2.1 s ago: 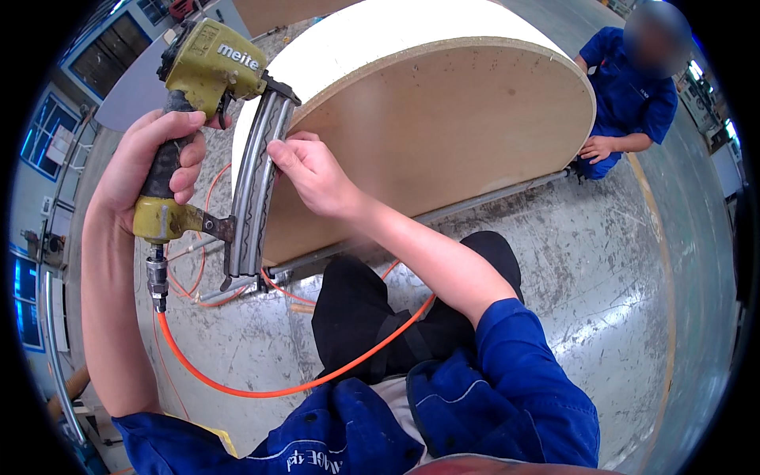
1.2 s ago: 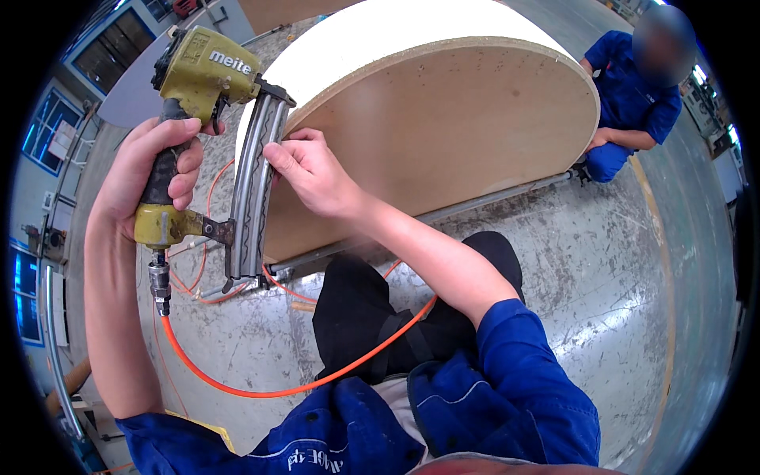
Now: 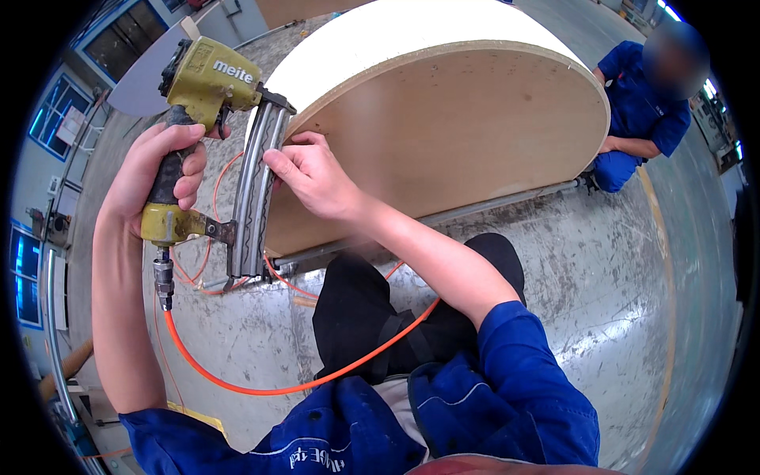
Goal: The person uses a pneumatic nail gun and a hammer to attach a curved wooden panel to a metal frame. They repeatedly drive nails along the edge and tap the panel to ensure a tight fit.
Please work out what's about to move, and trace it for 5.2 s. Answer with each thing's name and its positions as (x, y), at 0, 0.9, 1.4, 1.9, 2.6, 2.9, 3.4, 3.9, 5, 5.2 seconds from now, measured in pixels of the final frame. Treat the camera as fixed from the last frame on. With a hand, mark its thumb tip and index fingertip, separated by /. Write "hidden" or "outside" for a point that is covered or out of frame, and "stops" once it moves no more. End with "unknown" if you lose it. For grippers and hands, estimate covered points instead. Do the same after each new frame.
olive-green pneumatic nail gun: (209, 157) (202, 168) (203, 170) (201, 173) (198, 182) (196, 184) (198, 186) (186, 220) (278, 320) (279, 340)
orange air hose: (285, 389) (286, 393) (288, 392) (288, 394) (288, 395) (288, 395) (289, 394) (333, 380) (337, 297) (344, 323)
left hand: (199, 121)/(219, 133) (192, 132)/(214, 141) (192, 138)/(215, 144) (189, 142)/(211, 148) (187, 151)/(207, 159) (186, 154)/(209, 160) (188, 155)/(210, 161) (161, 221)/(180, 199) (279, 324)/(283, 322) (279, 344)/(285, 345)
right hand: (267, 156)/(283, 188) (261, 165)/(273, 193) (259, 167)/(276, 193) (257, 171)/(270, 196) (254, 178)/(271, 203) (252, 178)/(271, 203) (253, 180)/(271, 204) (259, 214)/(273, 209) (435, 58)/(430, 36) (427, 62)/(418, 41)

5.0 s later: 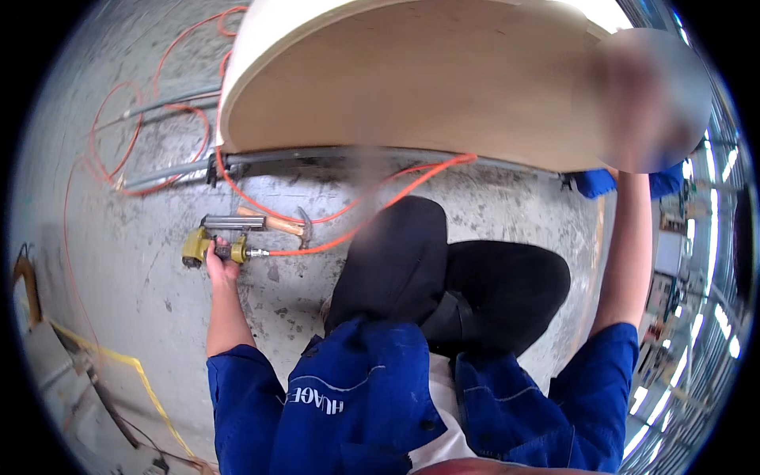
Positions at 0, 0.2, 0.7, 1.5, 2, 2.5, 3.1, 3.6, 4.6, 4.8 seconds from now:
olive-green pneumatic nail gun: (220, 242) (215, 267) (236, 272) stops
claw hammer with wooden handle: (279, 223) (279, 223) (275, 226) (291, 204) hidden outside outside outside outside outside
orange air hose: (350, 234) (339, 265) (429, 162) stops
left hand: (211, 242)/(217, 240) (208, 268)/(214, 267) (292, 233)/(291, 223) (289, 212)/(276, 205) unknown
right hand: (611, 50)/(620, 33) (601, 45)/(609, 27) (584, 32)/(613, 23) (633, 72)/(667, 76) (628, 79)/(652, 78) (632, 83)/(652, 78) (630, 77)/(646, 73) (691, 290)/(701, 287) (680, 292)/(691, 287) (682, 278)/(692, 274)

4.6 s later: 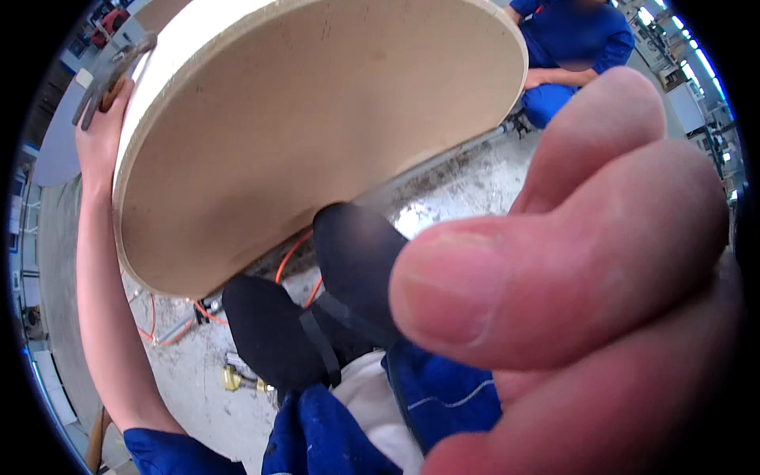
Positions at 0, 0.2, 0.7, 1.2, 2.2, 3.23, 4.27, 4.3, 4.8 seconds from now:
claw hammer with wooden handle: (110, 95) (109, 101) (111, 101) (112, 100) (109, 92) (44, 203) (75, 228) (80, 213) (47, 216)
left hand: (128, 81)/(120, 79) (124, 89)/(114, 90) (124, 88)/(120, 88) (128, 85)/(125, 82) (129, 80)/(121, 71) (53, 196)/(60, 186) (72, 227)/(74, 225) (83, 212)/(84, 214) (40, 175)/(51, 182)
right hand: (499, 394)/(530, 394) (568, 304)/(608, 278) (569, 248)/(602, 215) (538, 299)/(571, 255) (269, 461)/(236, 463) (258, 48)/(257, 4) (262, 45)/(260, 2) (265, 44)/(262, 2) (269, 40)/(267, 1)

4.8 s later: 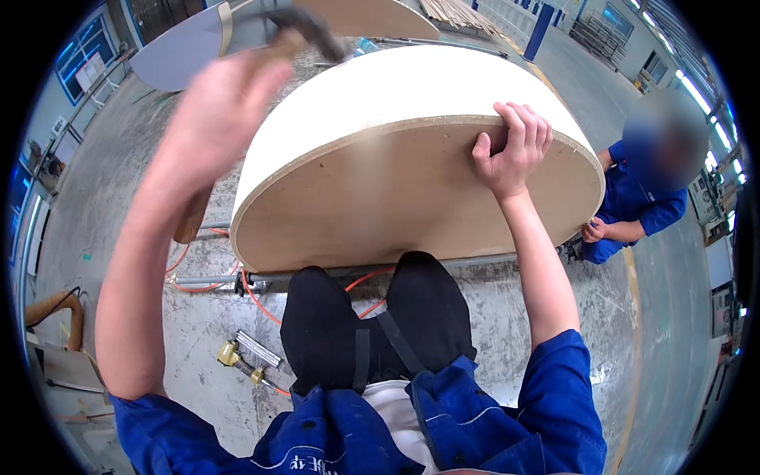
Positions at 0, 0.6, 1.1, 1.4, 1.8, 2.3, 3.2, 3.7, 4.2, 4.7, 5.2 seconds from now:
claw hammer with wooden handle: (247, 101) (276, 107) (316, 88) (259, 21) (327, 90) (315, 40) (340, 90) (347, 45) (278, 119) (216, 205) (317, 403)
left hand: (286, 65)/(265, 80) (310, 81)/(284, 97) (344, 92)/(310, 93) outside (348, 77)/(327, 96) (360, 9)/(334, 40) (369, 89)/(333, 110) (406, 9)/(377, 31) (302, 108)/(277, 133) (236, 198)/(232, 212) (325, 406)/(325, 408)
right hand: (484, 130)/(499, 105) (477, 124)/(492, 99) (482, 126)/(497, 102) (478, 127)/(493, 102) (480, 128)/(494, 103) (481, 128)/(496, 104) (482, 129)/(502, 108) (480, 128)/(491, 104) (481, 126)/(491, 101) (463, 123)/(466, 101) (500, 108)/(504, 86)

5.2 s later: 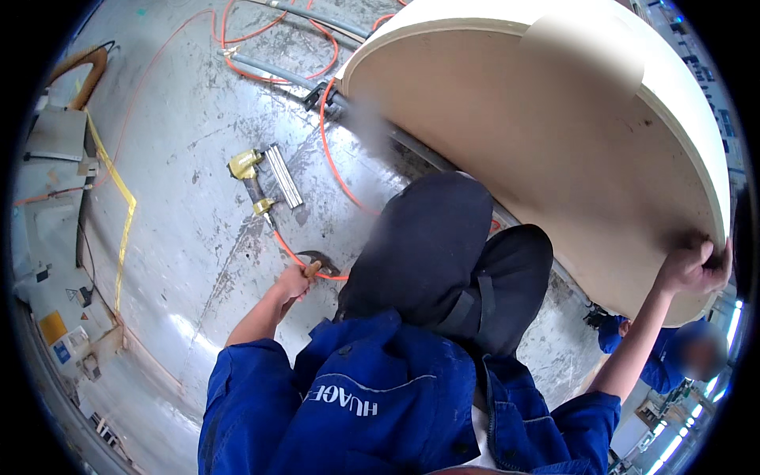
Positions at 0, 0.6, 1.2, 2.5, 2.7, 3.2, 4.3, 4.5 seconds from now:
olive-green pneumatic nail gun: (262, 180) (272, 179) (259, 75) hidden hidden hidden hidden hidden
orange air hose: (291, 253) (291, 253) (314, 218) hidden hidden hidden hidden hidden
left hand: (316, 280)/(313, 282) (252, 199)/(233, 206) (247, 83)/(237, 88) unknown
right hand: (714, 242)/(729, 239) (704, 249)/(725, 250) (700, 227)/(724, 237) unknown

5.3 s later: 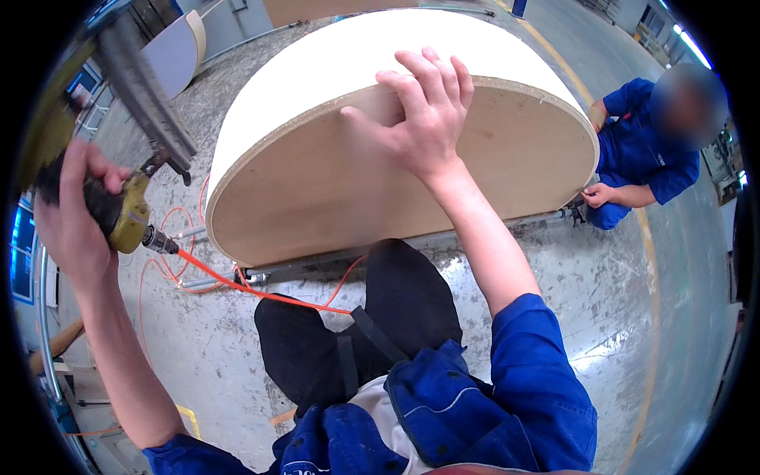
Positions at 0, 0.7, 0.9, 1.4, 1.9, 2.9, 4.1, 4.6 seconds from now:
olive-green pneumatic nail gun: (101, 148) (270, 88) (313, 69) (331, 77) (326, 77) (202, 314) (265, 347) (265, 347)
claw hammer with wooden handle: hidden hidden hidden hidden hidden (287, 399) hidden (164, 214)
orange air hose: (267, 294) (259, 365) (247, 382) (250, 388) (253, 391) (244, 313) (292, 259) (292, 259)
left hand: (84, 151)/(97, 164) (155, 74)/(157, 128) (269, 12)/(225, 76) outside/(280, 47) outside/(292, 45) (204, 310)/(207, 311) (306, 402)/(302, 403) (193, 239)/(191, 209)
right hand: (351, 109)/(384, 77) (366, 106)/(401, 78) (367, 115)/(415, 73) (360, 117)/(420, 74) (358, 117)/(419, 73) (402, 72)/(433, 52) (400, 95)/(417, 70) (394, 95)/(422, 66)

